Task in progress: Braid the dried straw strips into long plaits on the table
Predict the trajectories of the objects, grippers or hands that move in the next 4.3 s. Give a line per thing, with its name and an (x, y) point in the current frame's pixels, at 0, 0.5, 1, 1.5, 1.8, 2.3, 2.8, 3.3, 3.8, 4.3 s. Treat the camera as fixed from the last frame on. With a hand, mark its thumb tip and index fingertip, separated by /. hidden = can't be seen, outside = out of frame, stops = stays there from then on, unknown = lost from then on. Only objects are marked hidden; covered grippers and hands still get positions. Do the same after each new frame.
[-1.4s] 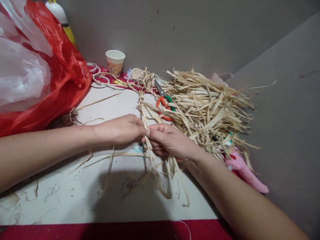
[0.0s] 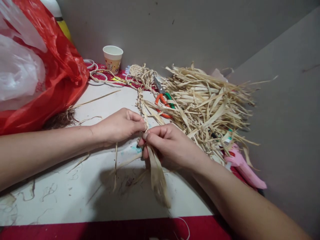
straw plait with loose ends: (146, 131) (145, 127) (148, 130) (143, 126) (142, 127) (141, 125) (140, 130) (142, 123) (135, 126) (137, 124)
left hand: (147, 130)/(144, 138) (150, 129)/(144, 133) (152, 130)/(143, 135) (147, 129)/(140, 135) (146, 130)/(138, 135) (148, 126)/(143, 129) (145, 130)/(142, 130) (146, 128)/(142, 130) (142, 132)/(138, 133) (141, 131)/(139, 131)
right hand: (144, 139)/(141, 149) (142, 148)/(160, 165) outside/(249, 11) unknown

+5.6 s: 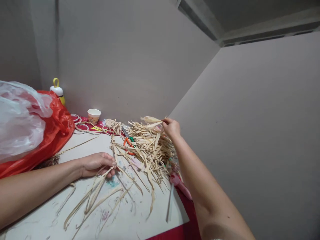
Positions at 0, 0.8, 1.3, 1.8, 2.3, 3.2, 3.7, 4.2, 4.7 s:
dried straw strip: hidden hidden hidden hidden hidden (165, 143) (179, 148) (127, 171) (136, 172)
right hand: (163, 123)/(161, 122) (185, 129)/(193, 120) (170, 140)/(171, 146) (164, 139)/(166, 143) (177, 136)/(178, 137) (168, 132)/(168, 132) (177, 129)/(179, 130) (122, 169)/(130, 170) (135, 166)/(138, 167)

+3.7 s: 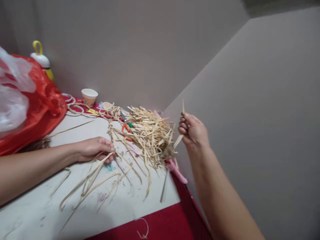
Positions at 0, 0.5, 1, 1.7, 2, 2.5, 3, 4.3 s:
dried straw strip: (181, 135) (126, 158) (136, 159) (124, 162) (125, 171) hidden hidden hidden
right hand: (182, 115)/(184, 116) (121, 155)/(129, 156) (135, 153)/(138, 154) (121, 156)/(125, 161) (117, 155)/(122, 154) (117, 154)/(118, 151) (118, 151)/(116, 153) (116, 153)/(118, 153)

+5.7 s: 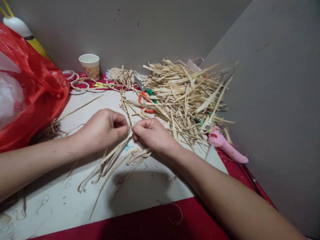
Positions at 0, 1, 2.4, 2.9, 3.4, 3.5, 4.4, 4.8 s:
left hand: (130, 130)/(125, 138) (128, 169)/(134, 159) (131, 130)/(124, 137) (127, 131)/(124, 136) (129, 131)/(124, 139) (129, 132)/(123, 140) (132, 133)/(126, 143) (131, 128)/(125, 134)
right hand: (134, 131)/(137, 139) (132, 130)/(135, 135) (131, 130)/(132, 139) (130, 129)/(134, 140) (133, 133)/(136, 140) (133, 134)/(139, 141) (129, 138)/(132, 147) (125, 139)/(149, 155)

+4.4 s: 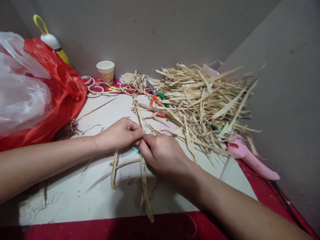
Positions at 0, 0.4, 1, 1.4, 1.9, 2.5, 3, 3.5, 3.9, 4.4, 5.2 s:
straw plait with loose ends: (143, 134) (140, 130) (141, 130) (140, 134) (141, 131) (139, 132) (143, 128) (141, 129) (139, 132) (136, 135) (136, 135)
left hand: (145, 136)/(139, 145) (144, 131)/(139, 136) (146, 133)/(137, 140) (139, 137)/(137, 147) (140, 139)/(133, 142) (138, 154)/(142, 142) (138, 131)/(140, 128) (140, 134)/(140, 141) (141, 133)/(134, 141) (139, 136)/(136, 144) (143, 136)/(135, 143)
right hand: (141, 140)/(144, 150) (140, 140)/(162, 158) (140, 128)/(146, 142) (141, 137)/(152, 144) (141, 135)/(154, 143) (138, 133)/(145, 142) (141, 131)/(148, 139) (139, 133)/(143, 140) (141, 136)/(146, 145) (145, 138)/(152, 148) (138, 150)/(154, 161)

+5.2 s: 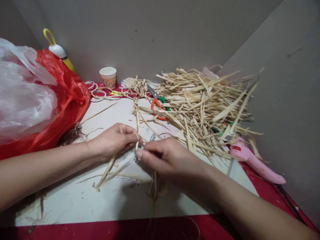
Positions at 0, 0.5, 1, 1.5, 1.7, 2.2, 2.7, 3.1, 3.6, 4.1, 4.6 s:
left hand: (145, 138)/(137, 145) (148, 142)/(143, 149) (138, 140)/(134, 147) (136, 149)/(134, 150) (135, 155)/(139, 149) (141, 165)/(139, 172) (143, 142)/(144, 149) (141, 139)/(136, 147) (143, 140)/(137, 149) (145, 142)/(136, 148) (147, 141)/(141, 147)
right hand: (140, 152)/(156, 163) (139, 136)/(144, 150) (143, 141)/(150, 150) (142, 139)/(156, 146) (141, 139)/(155, 147) (142, 143)/(153, 147) (142, 140)/(147, 148) (145, 144)/(146, 152) (149, 140)/(156, 149) (140, 155)/(144, 164) (139, 136)/(140, 144)

